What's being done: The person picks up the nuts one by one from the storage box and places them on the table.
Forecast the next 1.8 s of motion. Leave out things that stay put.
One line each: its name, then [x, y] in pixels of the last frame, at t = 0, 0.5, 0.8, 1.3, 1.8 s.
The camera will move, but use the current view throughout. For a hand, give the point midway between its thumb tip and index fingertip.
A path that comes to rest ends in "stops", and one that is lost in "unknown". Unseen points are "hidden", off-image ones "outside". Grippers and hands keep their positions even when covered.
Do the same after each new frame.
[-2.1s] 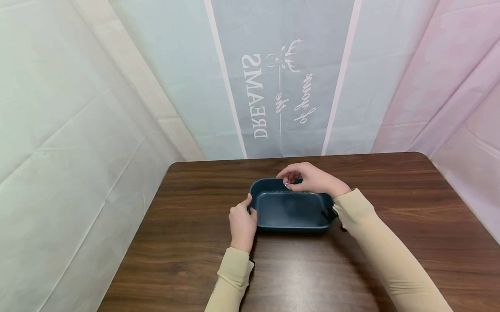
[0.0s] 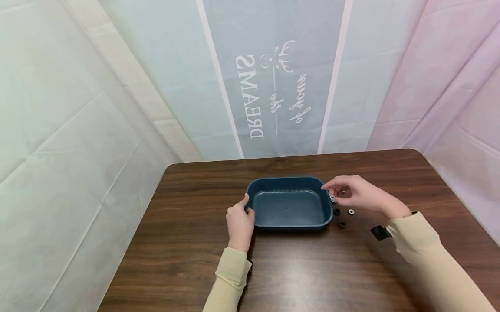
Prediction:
small silver metal nut: [332, 198] [350, 210] [355, 218] [358, 226] [357, 225]
right hand: [334, 196] [351, 209] [357, 217] [360, 224] [359, 223]

